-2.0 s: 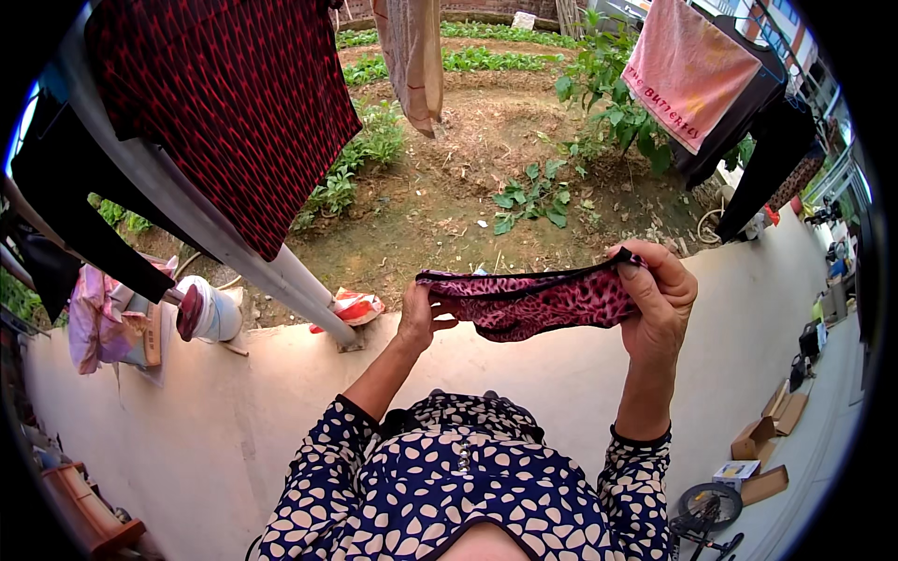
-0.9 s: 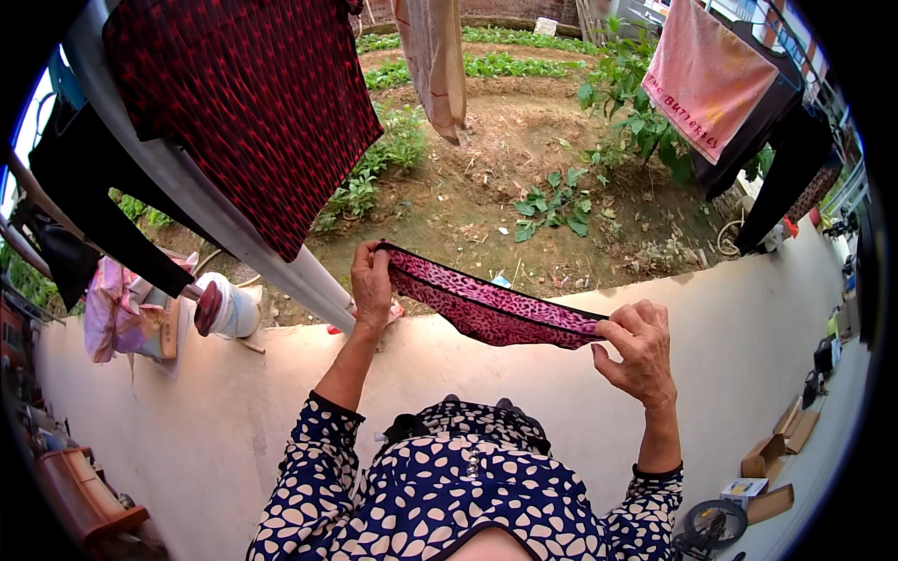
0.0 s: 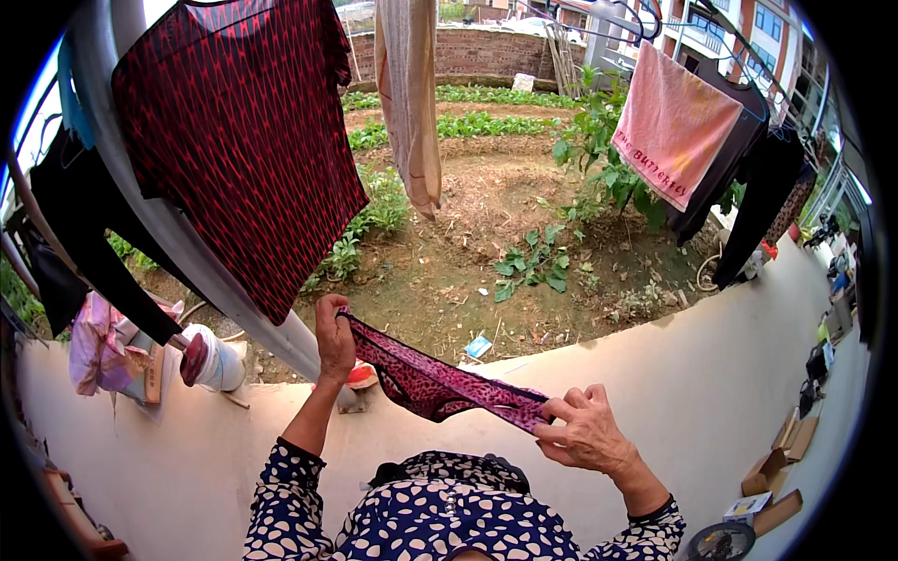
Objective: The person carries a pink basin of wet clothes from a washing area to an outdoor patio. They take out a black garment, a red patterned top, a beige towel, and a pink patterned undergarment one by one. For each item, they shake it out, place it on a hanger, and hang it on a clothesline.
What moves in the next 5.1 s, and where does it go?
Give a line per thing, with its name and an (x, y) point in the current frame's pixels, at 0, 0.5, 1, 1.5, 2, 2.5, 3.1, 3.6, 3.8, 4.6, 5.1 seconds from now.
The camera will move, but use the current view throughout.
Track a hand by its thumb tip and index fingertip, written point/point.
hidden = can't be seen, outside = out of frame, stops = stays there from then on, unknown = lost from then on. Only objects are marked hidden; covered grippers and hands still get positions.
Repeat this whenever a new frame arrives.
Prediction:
pink leopard-print underwear: (438, 384) (445, 393) (352, 412) (389, 395) (407, 397) (400, 399) (420, 375) (416, 361) (412, 362) (387, 367) (433, 348)
purple wire hanger: hidden outside outside outside outside outside (570, 303) (506, 324) (472, 329) (434, 346) (472, 354)
left hand: (337, 318)/(343, 308) (379, 360)/(388, 363) (350, 378)/(365, 379) (371, 368)/(384, 368) (390, 374)/(406, 373) (395, 369)/(407, 371) (409, 343)/(424, 347) (405, 318)/(424, 320) (383, 309)/(406, 305) (338, 315)/(355, 311) (352, 336)/(363, 330)
right hand: (546, 438)/(548, 436) (547, 357)/(546, 348) outside (625, 9)/(626, 8) outside (672, 22)/(666, 21) (601, 306)/(594, 294) (573, 372)/(562, 355) (538, 371)/(528, 358) (503, 358)/(495, 352) (523, 359)/(518, 351)

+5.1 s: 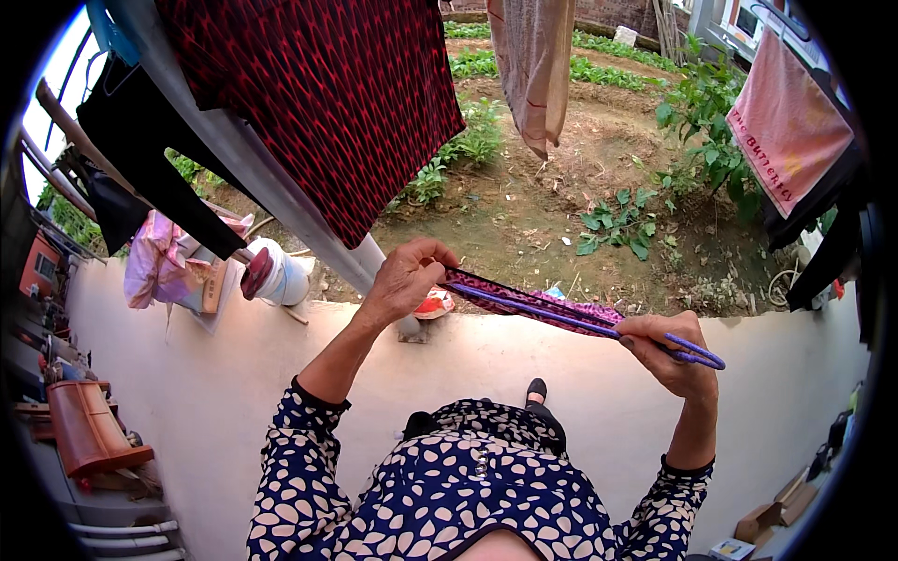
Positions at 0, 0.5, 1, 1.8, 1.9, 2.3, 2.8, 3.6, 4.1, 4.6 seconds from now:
pink leopard-print underwear: (530, 304) (568, 355) (587, 280) (696, 294) (699, 284) (741, 269) (762, 297) (766, 253) (801, 56) (776, 38)
purple wire hanger: (568, 318) (603, 332) (674, 267) (783, 270) (787, 271) (824, 259) (783, 256) (773, 184) hidden hidden
left hand: (439, 272)/(452, 266) (512, 284)/(515, 290) (517, 331)/(534, 273) (581, 289)/(601, 276) (581, 278)/(602, 267) (644, 272)/(666, 270) (746, 225)/(736, 178) (755, 146)/(741, 111) (669, 113)/(665, 117) (674, 148)/(670, 151)
right hand: (625, 342)/(623, 332) (642, 336)/(642, 331) (776, 258)/(740, 235) (847, 263)/(835, 243) (853, 272)/(843, 249) unknown

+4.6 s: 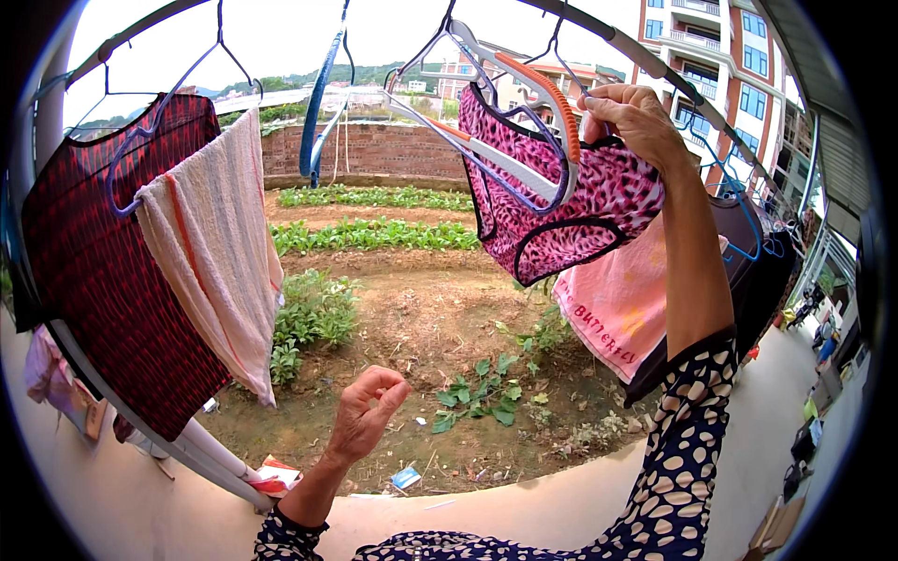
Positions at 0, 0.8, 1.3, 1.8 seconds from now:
pink leopard-print underwear: (558, 196) (544, 224) (544, 224) hidden
purple wire hanger: (554, 105) (556, 138) hidden hidden
left hand: (406, 389)/(408, 390) (402, 499)/(408, 494) outside unknown
right hand: (589, 100)/(584, 119) (603, 525)/(602, 516) outside unknown

